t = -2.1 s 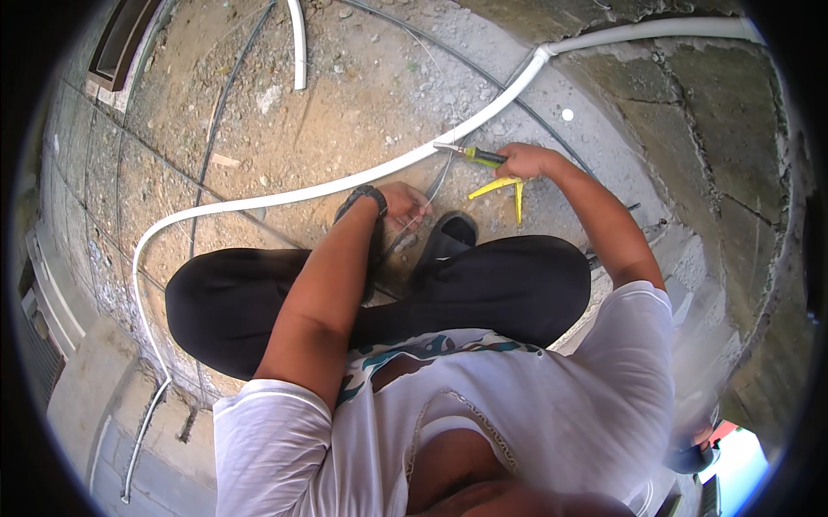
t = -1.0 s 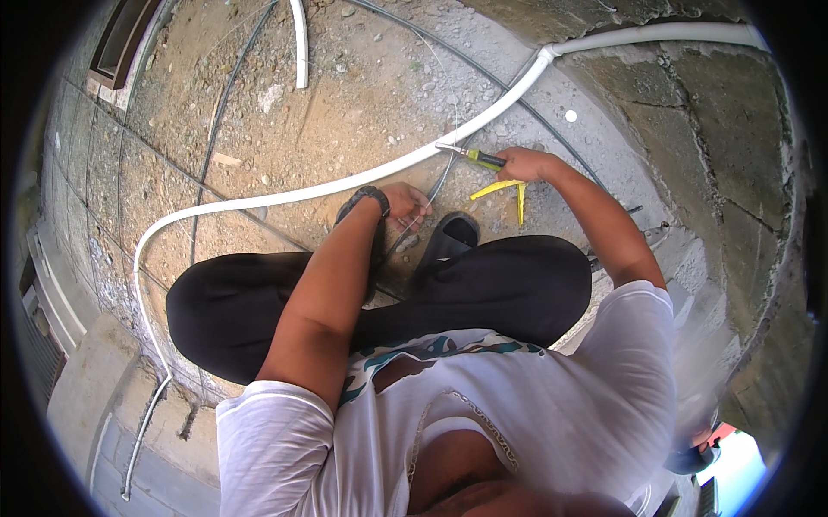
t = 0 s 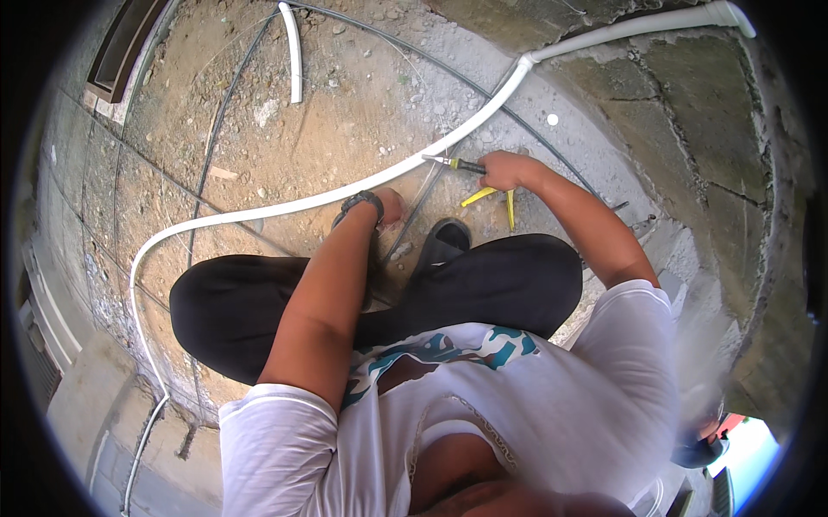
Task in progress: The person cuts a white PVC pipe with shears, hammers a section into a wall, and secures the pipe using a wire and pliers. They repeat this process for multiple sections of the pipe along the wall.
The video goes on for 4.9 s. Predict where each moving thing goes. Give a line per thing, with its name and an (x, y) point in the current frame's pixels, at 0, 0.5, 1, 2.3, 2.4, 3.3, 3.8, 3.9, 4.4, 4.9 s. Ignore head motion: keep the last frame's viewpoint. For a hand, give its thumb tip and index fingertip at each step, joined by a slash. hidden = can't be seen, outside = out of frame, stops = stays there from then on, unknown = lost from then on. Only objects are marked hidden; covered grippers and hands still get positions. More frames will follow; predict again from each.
green-handled pliers: (458, 164) (506, 179) (494, 240) stops
long bent white PVC pipe: (450, 140) (450, 140) (450, 140) (450, 140) (450, 140) (489, 100) (495, 98) (495, 92) (502, 86) (487, 108)
short thin tie wire: hidden (429, 143) hidden (452, 118) (456, 117) (481, 102) (498, 108) (493, 106) stops
left hand: (392, 215)/(401, 218) (433, 144)/(429, 143) (372, 103)/(367, 109) (454, 117)/(448, 118) (456, 115)/(450, 116) (479, 108)/(471, 102) (495, 122)/(486, 97) (490, 120)/(486, 100) (489, 113)/(489, 102) (492, 115)/(485, 86)
right hand: (477, 181)/(484, 177) (501, 202)/(507, 172) (502, 242)/(512, 223) (542, 116)/(534, 113) (535, 114)/(527, 112) (512, 99)/(514, 101) (505, 105)/(505, 102) (500, 106)/(500, 101) (495, 102)/(496, 100) (495, 110)/(498, 109)

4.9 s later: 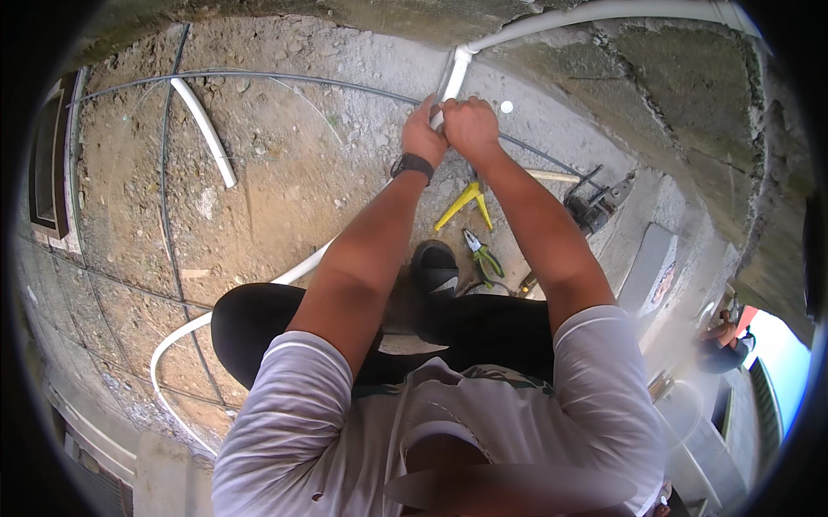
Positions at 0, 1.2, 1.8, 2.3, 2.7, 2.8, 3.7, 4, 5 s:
green-handled pliers: (481, 255) (481, 255) (481, 255) (481, 255) (476, 251) (477, 248) (502, 123) (482, 112) (469, 107)
left hand: (446, 123)/(430, 92) (428, 131)/(430, 86) (423, 131)/(420, 84) (426, 124)/(435, 83) (433, 130)/(439, 91) (432, 128)/(438, 91) (436, 121)/(438, 89) (435, 121)/(443, 94) (445, 121)/(447, 98)
right hand: (448, 119)/(451, 115) (456, 118)/(459, 116) (440, 106)/(442, 108) (480, 241)/(484, 229) (475, 265)/(484, 244) (476, 265)/(486, 243) (531, 145)/(532, 132) (514, 130)/(510, 108) (507, 115)/(497, 93)

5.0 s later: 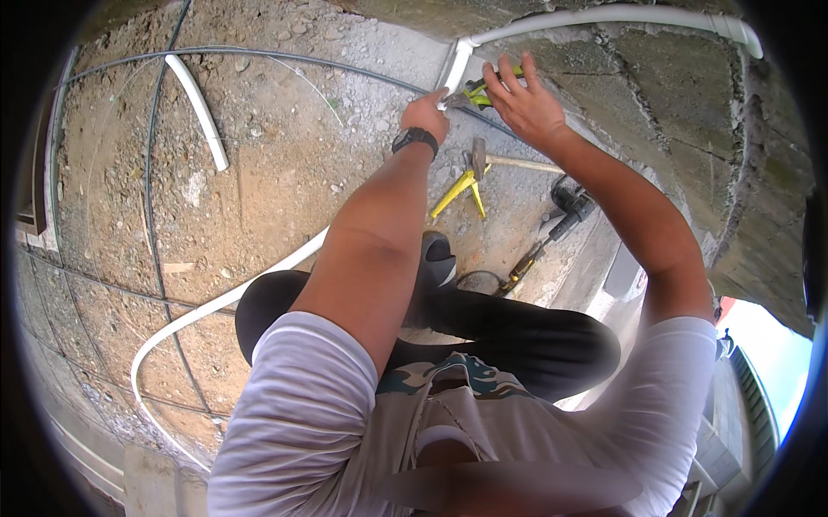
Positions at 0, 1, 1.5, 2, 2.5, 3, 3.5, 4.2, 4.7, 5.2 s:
green-handled pliers: (479, 93) (483, 99) (484, 94) (496, 91) (498, 100) (503, 103) (498, 102) (495, 102) (502, 105) (511, 120)
long bent white PVC pipe: (445, 97) (444, 100) (451, 94) (471, 63) (648, 143) (674, 137) (622, 142) (580, 131) (616, 128) (624, 115)
short thin tie wire: (444, 101) (447, 93) (448, 91) (470, 93) (493, 96) (504, 94) (492, 95) (499, 96) (502, 95) (496, 91)
left hand: (442, 111)/(445, 89) (439, 106)/(441, 83) (439, 115)/(445, 95) (468, 51)/(455, 34) (784, 135)/(759, 87) (739, 90)/(731, 63) (721, 75)/(715, 51) (711, 51)/(706, 45) (713, 54)/(709, 48) (716, 59)/(712, 53)
right hand: (508, 106)/(498, 84) (515, 116)/(509, 105) (522, 108)/(510, 93) (508, 101)/(504, 96) (501, 106)/(502, 97) (491, 112)/(492, 103) (488, 114)/(489, 105) (486, 116)/(487, 107) (487, 124)/(489, 122) (487, 138)/(489, 142)

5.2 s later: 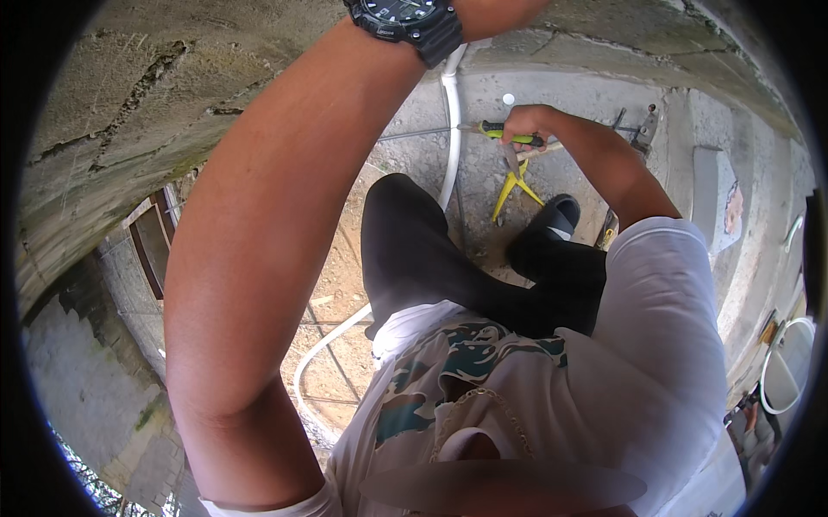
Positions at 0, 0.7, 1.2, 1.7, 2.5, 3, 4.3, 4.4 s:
green-handled pliers: (497, 131) (502, 134) (494, 138) (508, 116) (495, 121) (489, 118) (497, 133) (497, 133)
right hand: (504, 144)/(511, 144) (497, 138)/(510, 148) (515, 151)/(507, 151) (540, 131)/(522, 114) (527, 130)/(508, 114) (524, 120)/(504, 108) (518, 141)/(524, 135) (519, 143)/(526, 136)

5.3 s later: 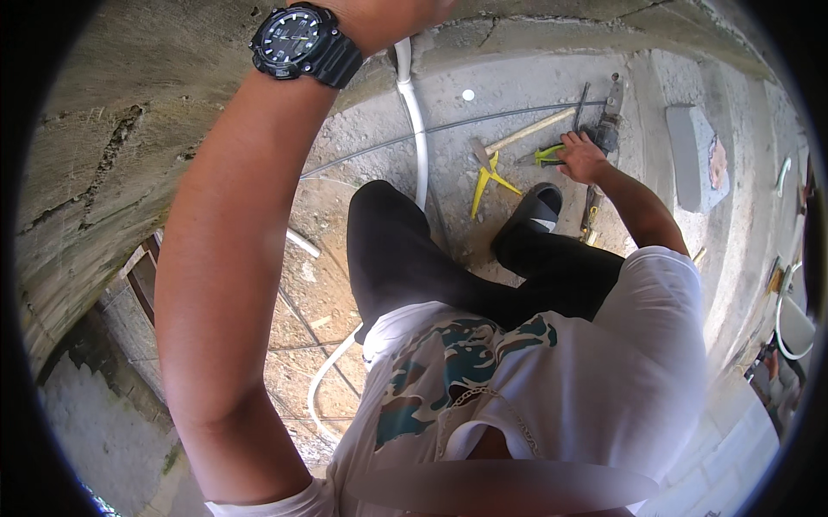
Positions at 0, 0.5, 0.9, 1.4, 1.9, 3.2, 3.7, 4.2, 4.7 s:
long bent white PVC pipe: (422, 158) (422, 157) (425, 156) (426, 152) (429, 159) (432, 169) (430, 167) (438, 171) (434, 164)
left hand: outside outside outside outside outside outside outside outside (329, 103)/(243, 101)
right hand: (556, 167)/(557, 154) (432, 136)/(431, 128) (432, 138)/(435, 130) (430, 136)/(432, 134) (438, 136)/(439, 135) (611, 299)/(615, 293) (613, 285)/(616, 277) (594, 295)/(597, 289) (580, 295)/(577, 294)

